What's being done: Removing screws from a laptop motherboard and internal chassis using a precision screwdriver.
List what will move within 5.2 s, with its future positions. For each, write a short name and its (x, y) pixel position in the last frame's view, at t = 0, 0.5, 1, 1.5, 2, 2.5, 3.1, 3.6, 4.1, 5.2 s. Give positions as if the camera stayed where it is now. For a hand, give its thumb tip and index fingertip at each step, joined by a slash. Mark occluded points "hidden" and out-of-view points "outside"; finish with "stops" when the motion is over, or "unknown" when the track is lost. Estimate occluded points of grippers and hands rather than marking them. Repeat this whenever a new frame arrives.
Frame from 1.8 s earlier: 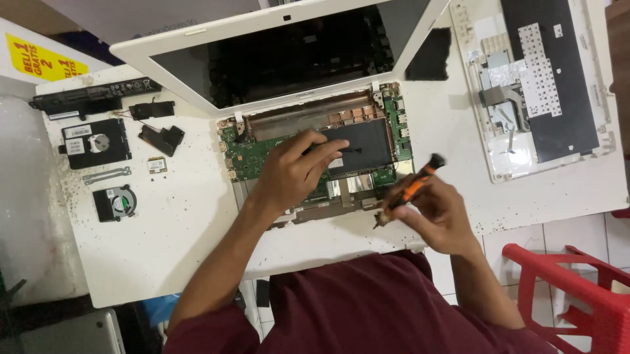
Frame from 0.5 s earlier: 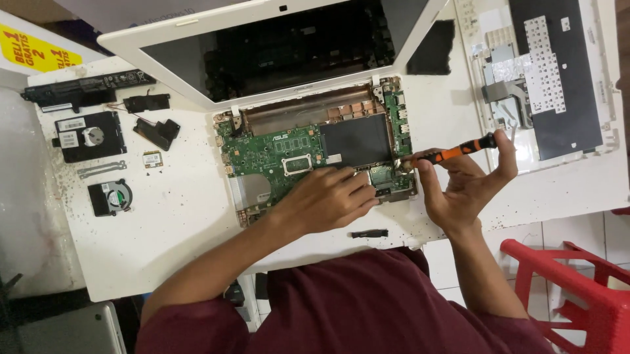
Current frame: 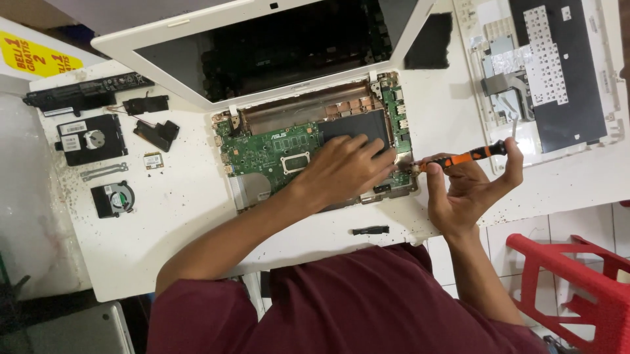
orange and black precision screwdriver: (459, 159) (435, 167) (443, 149) (456, 168) (444, 178) (437, 180) (458, 168) (451, 165) (452, 168) (430, 176)
left hand: (391, 166)/(383, 156) (368, 164)/(379, 159) (365, 166)/(375, 158) (372, 175)/(391, 167) (368, 193)/(380, 174) (378, 185)/(376, 180) (378, 189)/(375, 178) (382, 180)/(386, 168) (391, 164)/(398, 163) (401, 141)/(410, 142)
right hand: (433, 159)/(503, 144) (410, 175)/(479, 152) (416, 149)/(482, 142) (434, 163)/(493, 162) (419, 174)/(473, 166) (416, 175)/(469, 170) (434, 163)/(499, 165) (432, 167)/(496, 163) (431, 174)/(498, 165) (407, 176)/(457, 174)

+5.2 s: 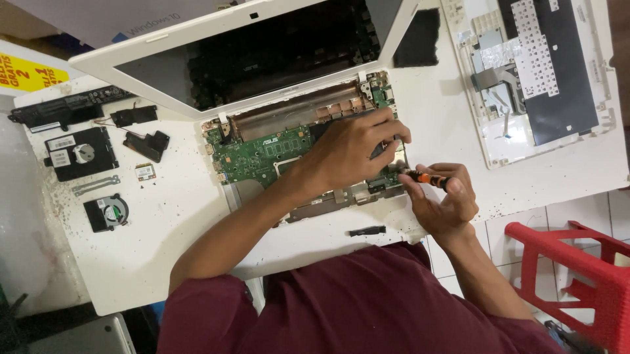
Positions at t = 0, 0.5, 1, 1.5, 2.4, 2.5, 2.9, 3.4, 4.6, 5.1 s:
orange and black precision screwdriver: (424, 178) (417, 179) (417, 193) (425, 179) (430, 184) (443, 196) (435, 184) (429, 183) (426, 188) (425, 181)
left hand: (394, 144)/(403, 145) (410, 137)/(417, 131) (411, 196)/(433, 196) (430, 191)/(435, 174) (436, 199)/(443, 178) (432, 195)/(438, 182) (434, 192)/(443, 178) (438, 198)/(439, 178) (432, 203)/(436, 179) (432, 197)/(437, 177)
right hand: (402, 178)/(451, 176) (407, 184)/(438, 179) (414, 193)/(435, 185) (424, 177)/(447, 177) (418, 182)/(465, 181) (428, 181)/(456, 178) (426, 186)/(461, 176) (423, 181)/(451, 182) (409, 186)/(446, 182) (405, 189)/(435, 177)

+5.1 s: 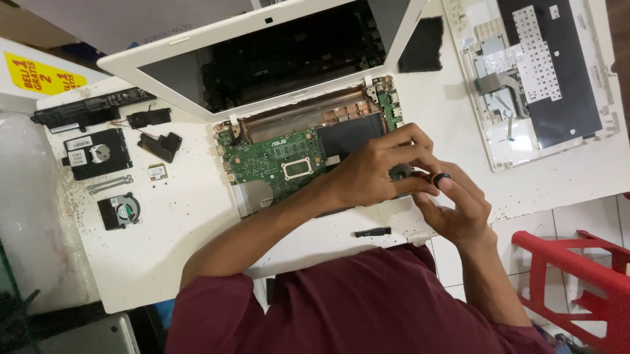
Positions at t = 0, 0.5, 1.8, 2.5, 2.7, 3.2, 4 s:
orange and black precision screwdriver: (428, 177) (424, 178) (433, 186) (424, 185) (427, 185) (435, 178) (416, 168)
left hand: (435, 192)/(440, 173) (434, 195)/(436, 176) (439, 199)/(450, 185) (435, 202)/(443, 186) (436, 202)/(441, 183) (442, 196)/(454, 179) (424, 186)/(433, 168)
right hand: (409, 186)/(438, 173) (424, 178)/(440, 173) (423, 186)/(441, 186) (413, 184)/(433, 182) (414, 192)/(442, 176) (392, 205)/(430, 146) (393, 215)/(427, 139)

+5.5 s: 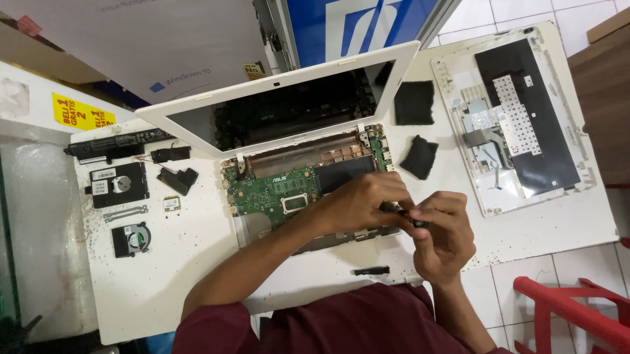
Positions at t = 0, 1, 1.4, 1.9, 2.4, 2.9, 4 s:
right hand: (417, 229)/(411, 214) (437, 219)/(405, 208) (416, 223)/(419, 202) (427, 217)/(406, 205) (408, 221)/(414, 207) (435, 221)/(408, 206) (414, 219)/(419, 208)

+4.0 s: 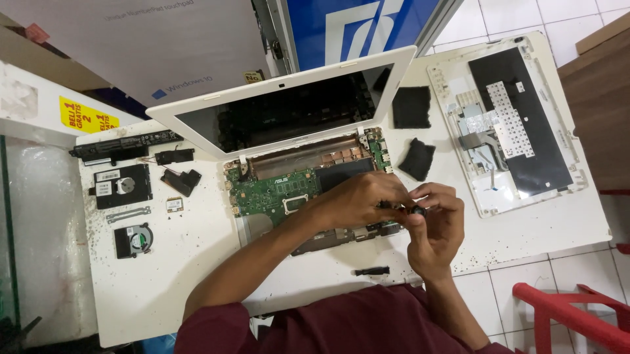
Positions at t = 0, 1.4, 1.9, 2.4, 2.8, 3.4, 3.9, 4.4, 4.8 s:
right hand: (414, 213)/(419, 203) (438, 214)/(409, 198) (420, 210)/(421, 201) (412, 215)/(421, 192) (412, 211)/(422, 199) (413, 211)/(427, 200) (416, 221)/(425, 197) (435, 212)/(410, 201) (411, 223)/(425, 194)

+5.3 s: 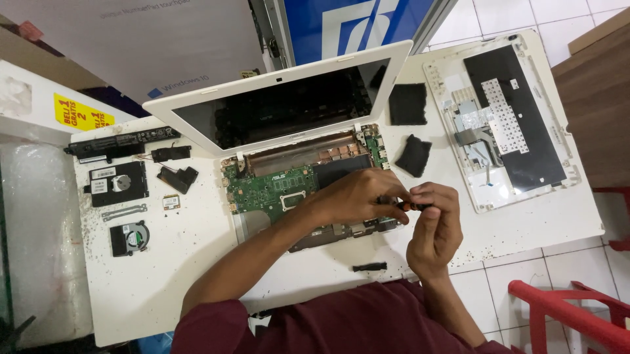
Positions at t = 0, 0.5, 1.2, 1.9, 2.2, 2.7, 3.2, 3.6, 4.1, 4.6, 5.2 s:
orange and black precision screwdriver: (408, 206) (408, 206) (446, 199) (459, 200) (461, 199) (461, 199) (463, 200) (488, 197) (499, 206) (502, 204) (445, 193)
left hand: (409, 223)/(407, 211) (396, 206)/(397, 192) (388, 210)/(392, 200) (402, 205)/(403, 201) (403, 204)/(401, 200) (404, 201)/(403, 199) (410, 207)/(407, 199) (405, 196)/(405, 191) (411, 180)/(417, 199) (411, 176)/(419, 194) (377, 191)/(388, 192)
right hand: (436, 209)/(418, 199) (429, 212)/(424, 205) (465, 193)/(499, 199) (487, 197)/(514, 202) (491, 195)/(519, 202) (491, 196)/(517, 203) (490, 196)/(519, 205) (515, 192)/(546, 207) (524, 202)/(552, 215) (529, 201)/(555, 213) (442, 190)/(491, 183)

